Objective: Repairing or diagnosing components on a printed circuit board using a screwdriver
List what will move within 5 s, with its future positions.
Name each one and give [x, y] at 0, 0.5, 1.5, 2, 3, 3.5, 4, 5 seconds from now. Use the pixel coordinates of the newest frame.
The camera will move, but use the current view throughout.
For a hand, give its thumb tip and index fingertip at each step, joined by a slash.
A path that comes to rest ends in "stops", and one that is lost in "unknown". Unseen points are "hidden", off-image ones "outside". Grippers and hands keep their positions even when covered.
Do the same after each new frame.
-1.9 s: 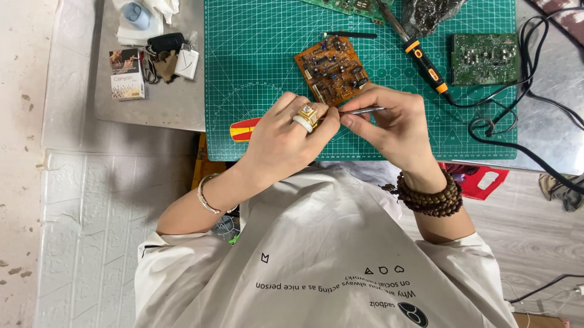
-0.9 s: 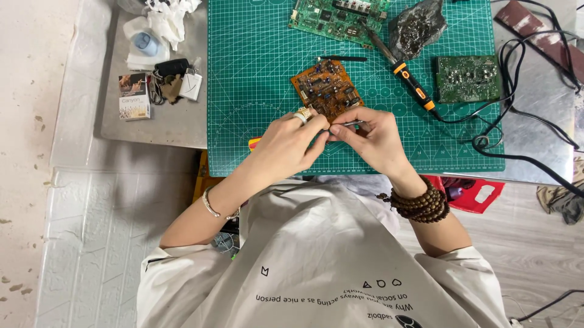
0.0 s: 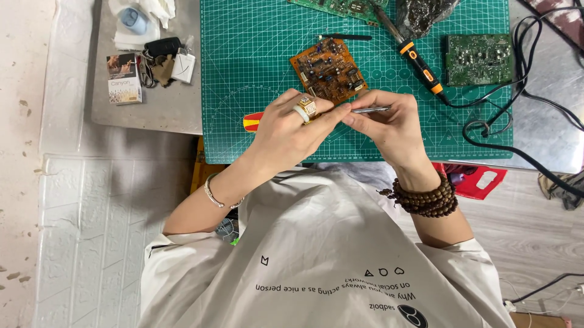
screwdriver with red and yellow handle: [316, 116] [320, 108] [350, 90] [312, 98] [337, 96] [336, 107] [334, 106] [332, 102]
left hand: [336, 111]/[346, 110] [338, 104]/[348, 100] [360, 88]/[366, 82] [323, 91]/[320, 89] [342, 97]/[348, 86] [350, 108]/[357, 104] [349, 107]/[350, 104] [349, 102]/[355, 101]
right hand: [339, 116]/[344, 112] [348, 106]/[347, 99] [366, 85]/[371, 86] [320, 88]/[328, 94] [352, 92]/[350, 88] [366, 112]/[363, 104] [360, 107]/[359, 103] [353, 103]/[352, 99]

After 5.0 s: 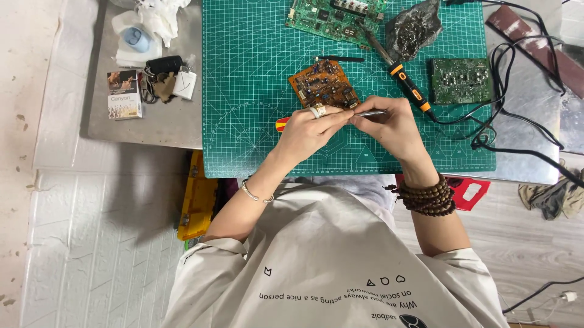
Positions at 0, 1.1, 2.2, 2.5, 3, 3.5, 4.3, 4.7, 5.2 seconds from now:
screwdriver with red and yellow handle: [330, 118] [327, 113] [302, 134] [306, 139] [311, 140] [306, 144] [306, 147] [299, 147] [289, 134]
left hand: [347, 119]/[353, 118] [331, 110]/[335, 102] [321, 134]/[327, 133] [327, 139]/[335, 136] [327, 138]/[337, 137] [324, 144]/[332, 145] [320, 147]/[334, 144] [318, 148]/[328, 144] [307, 135]/[319, 129]
right hand: [350, 120]/[349, 116] [348, 115]/[343, 111] [355, 133]/[342, 133] [356, 124]/[348, 120] [350, 127]/[342, 126] [346, 127]/[340, 132] [353, 131]/[342, 132] [346, 136]/[337, 139] [338, 140]/[332, 145]

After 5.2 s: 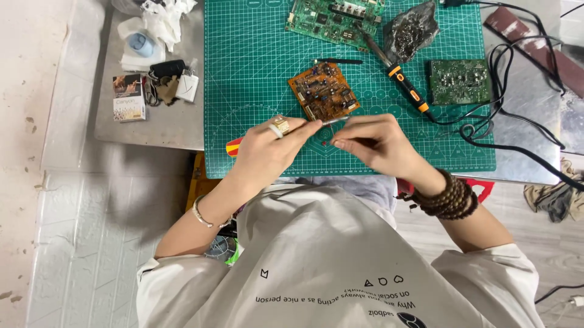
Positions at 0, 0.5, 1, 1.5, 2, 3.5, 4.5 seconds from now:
screwdriver with red and yellow handle: [288, 133] [282, 137] [293, 150] [294, 146] [293, 142] [291, 148] [298, 141]
left hand: [306, 134]/[318, 128] [302, 136]/[314, 132] [306, 146]/[317, 146] [309, 143]/[322, 141] [307, 141]/[323, 138] [302, 146]/[321, 144] [317, 136]/[329, 135]
right hand: [337, 138]/[330, 144] [341, 139]/[329, 139] [347, 134]/[335, 133] [346, 129]/[335, 130] [344, 133]/[333, 137] [351, 129]/[343, 132] [363, 134]/[350, 114]

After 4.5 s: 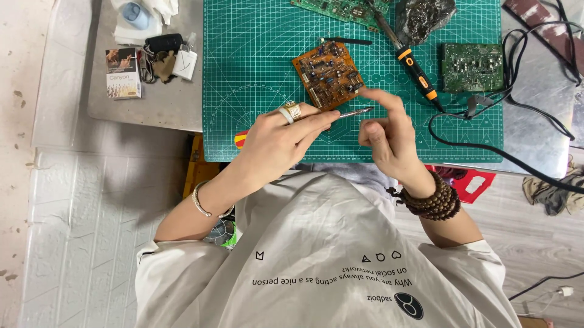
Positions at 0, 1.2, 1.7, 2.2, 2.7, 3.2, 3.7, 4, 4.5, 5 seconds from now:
screwdriver with red and yellow handle: [304, 125] [303, 127] [308, 120] [312, 105] [323, 126] [314, 131] [319, 126] [309, 122] [310, 130] [310, 131]
left hand: [325, 120]/[337, 119] [323, 122]/[335, 120] [327, 116]/[338, 114] [334, 101]/[337, 95] [342, 123]/[348, 122] [336, 128]/[342, 125] [339, 124]/[348, 123] [332, 120]/[340, 118] [332, 128]/[341, 125] [331, 128]/[340, 129]
right hand: [372, 120]/[359, 98] [340, 121]/[337, 118] [342, 117]/[336, 118] [343, 107]/[335, 112] [357, 100]/[348, 104] [388, 104]/[379, 110] [360, 129]/[352, 132] [388, 131]/[380, 90] [361, 127]/[361, 118] [349, 128]/[353, 124]

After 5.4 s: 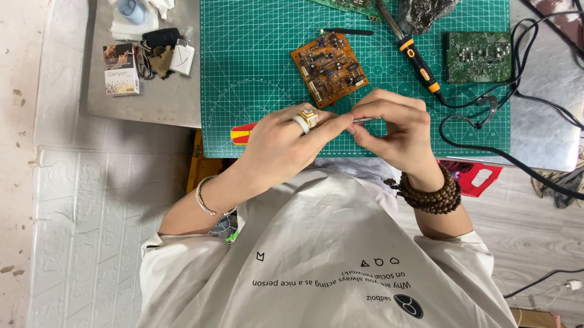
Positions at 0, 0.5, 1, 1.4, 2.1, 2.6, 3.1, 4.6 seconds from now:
screwdriver with red and yellow handle: [308, 126] [307, 127] [312, 132] [312, 128] [317, 119] [315, 122] [313, 121] [322, 103]
left hand: [330, 120]/[349, 119] [332, 124]/[342, 124] [333, 126]/[345, 126] [332, 123]/[348, 120] [344, 120]/[352, 116] [341, 122]/[345, 116] [337, 119]/[343, 119] [342, 93]/[340, 78]
right hand: [345, 122]/[347, 119] [349, 122]/[343, 120] [351, 126]/[344, 131] [348, 128]/[340, 128] [360, 115]/[358, 111] [352, 120]/[354, 117] [351, 120]/[352, 116] [350, 93]/[344, 93]

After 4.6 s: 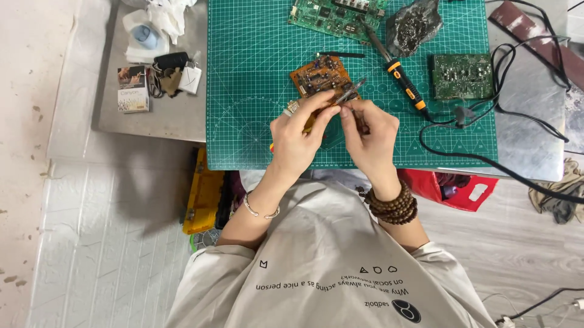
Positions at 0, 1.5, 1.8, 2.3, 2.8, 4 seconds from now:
screwdriver with red and yellow handle: [318, 115] [303, 124] [308, 131] [308, 134] [307, 137] [302, 99]
left hand: [337, 106]/[334, 92] [320, 118]/[326, 112] [330, 124]/[334, 120] [332, 129]/[335, 124] [332, 131]/[335, 129] [319, 99]/[322, 96]
right hand: [344, 107]/[339, 107] [372, 131]/[361, 130] [367, 123]/[358, 93] [347, 130]/[346, 123] [343, 135]/[343, 128] [328, 97]/[327, 91]

